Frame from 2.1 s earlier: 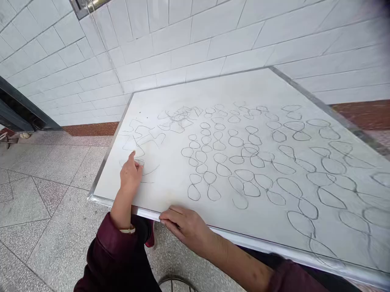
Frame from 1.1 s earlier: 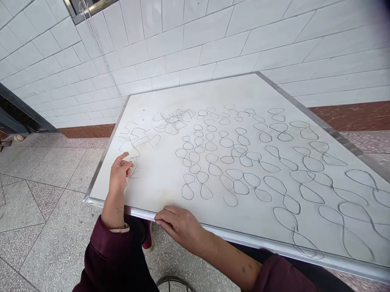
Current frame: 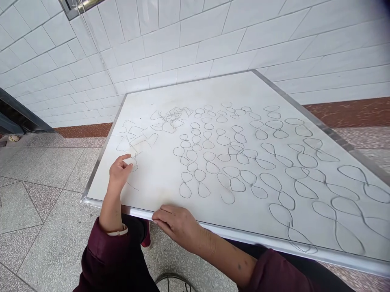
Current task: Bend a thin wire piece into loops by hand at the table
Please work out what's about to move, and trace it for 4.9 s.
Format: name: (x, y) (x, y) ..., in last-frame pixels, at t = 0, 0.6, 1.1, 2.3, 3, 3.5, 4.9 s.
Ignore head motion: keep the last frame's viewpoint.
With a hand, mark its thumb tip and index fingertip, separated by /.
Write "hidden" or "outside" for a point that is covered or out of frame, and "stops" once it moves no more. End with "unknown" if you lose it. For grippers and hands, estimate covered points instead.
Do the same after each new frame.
thin dark wire piece: (135, 157) (139, 161) (141, 159) (171, 166) (169, 165) (176, 169) (183, 163)
left hand: (133, 165)/(131, 156) (134, 158)/(136, 157) (131, 162)/(137, 165) (173, 154)/(171, 145) (163, 160)/(161, 147) (168, 169)/(170, 156) (175, 172)/(180, 159)
right hand: (155, 218)/(155, 222) (153, 218)/(153, 220) (152, 217)/(152, 219) (176, 167)/(173, 169) (179, 169)/(175, 171) (179, 173)/(177, 180) (184, 165)/(184, 175)

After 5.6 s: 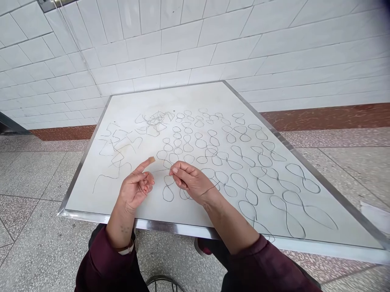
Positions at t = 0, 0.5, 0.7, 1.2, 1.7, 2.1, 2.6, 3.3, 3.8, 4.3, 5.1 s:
thin dark wire piece: (167, 170) (169, 168) (168, 172) (171, 168) (166, 173) (164, 172) (162, 170) (159, 169) (162, 169) (159, 175) (155, 168)
left hand: (149, 174)/(154, 160) (142, 166)/(143, 156) (156, 173)/(159, 162) (150, 173)/(153, 160) (149, 175)/(154, 158) (150, 174)/(152, 158) (146, 169)/(148, 156) (147, 167)/(150, 162) (150, 174)/(156, 166) (156, 174)/(147, 153) (157, 176)/(136, 157)
right hand: (170, 168)/(171, 176) (177, 164)/(177, 172) (170, 169)/(170, 178) (175, 165)/(176, 172) (170, 170)/(166, 175) (167, 171)/(164, 177) (182, 156)/(166, 167) (166, 172)/(161, 174) (171, 168)/(169, 173) (164, 172)/(164, 176) (159, 179)/(157, 183)

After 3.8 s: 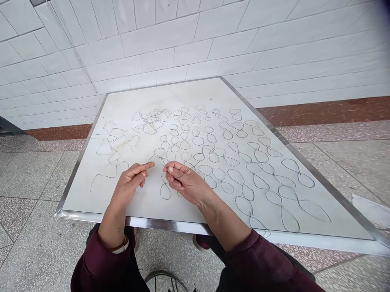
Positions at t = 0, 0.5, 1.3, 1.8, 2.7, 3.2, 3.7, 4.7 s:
thin dark wire piece: (158, 168) (155, 174) (152, 166) (151, 167) (152, 173) (146, 174) (141, 172) (148, 173)
left hand: (146, 172)/(153, 165) (152, 173)/(143, 151) (153, 175)/(132, 156) (152, 174)/(137, 155) (151, 171)/(140, 152) (142, 167)/(134, 151) (139, 167)/(132, 152) (148, 175)/(142, 154)
right hand: (167, 167)/(165, 171) (161, 171)/(161, 174) (155, 177)/(154, 181) (155, 176)/(153, 185) (153, 179)/(155, 172) (150, 185)/(149, 178) (147, 181)/(140, 175) (154, 175)/(148, 176)

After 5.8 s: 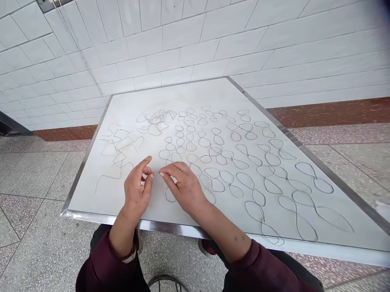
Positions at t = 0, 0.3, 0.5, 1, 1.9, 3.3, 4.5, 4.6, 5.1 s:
left hand: (151, 173)/(151, 158) (152, 173)/(153, 157) (153, 173)/(152, 157) (150, 174)/(149, 162) (148, 167)/(137, 156) (155, 169)/(150, 161) (157, 172)/(150, 160) (158, 172)/(150, 160) (162, 169)/(156, 156)
right hand: (163, 173)/(159, 176) (165, 174)/(159, 175) (164, 174)/(160, 177) (165, 177)/(161, 176) (165, 172)/(174, 165) (166, 178)/(158, 179) (162, 175)/(157, 171) (163, 175)/(158, 173) (163, 172)/(162, 173)

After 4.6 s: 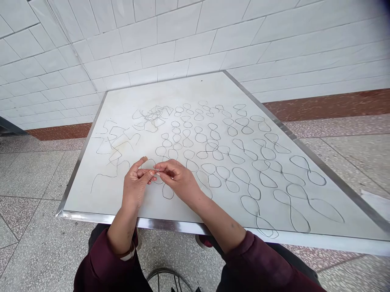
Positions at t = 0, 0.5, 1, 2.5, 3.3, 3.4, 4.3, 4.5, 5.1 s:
thin dark wire piece: (156, 174) (157, 171) (158, 156) (154, 162) (157, 161) (156, 162) (155, 168) stops
left hand: (154, 169)/(147, 157) (158, 166)/(152, 153) (153, 153)/(151, 145) (150, 157)/(151, 156) (159, 166)/(155, 154) (157, 164)/(155, 155) (155, 167)/(155, 157) (156, 167)/(157, 158) (156, 167)/(154, 154)
right hand: (159, 172)/(155, 170) (160, 169)/(158, 171) (163, 155)/(163, 157) (156, 164)/(157, 165) (157, 161)/(161, 163) (156, 161)/(160, 164) (158, 160)/(160, 167) stops

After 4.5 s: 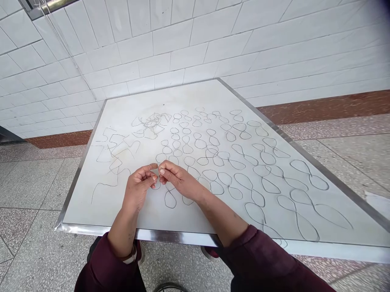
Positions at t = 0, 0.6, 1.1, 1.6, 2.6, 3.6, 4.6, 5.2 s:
left hand: (157, 176)/(157, 166) (157, 176)/(154, 163) (161, 181)/(157, 164) (160, 182)/(161, 169) (157, 179)/(157, 164) (155, 173)/(149, 160) (152, 171)/(146, 158) (152, 171)/(146, 160)
right hand: (160, 169)/(163, 177) (160, 169)/(162, 175) (163, 169)/(155, 171) (167, 173)/(155, 173) (165, 165)/(160, 169) (158, 170)/(158, 173) (160, 174)/(154, 172) (159, 174)/(154, 172)

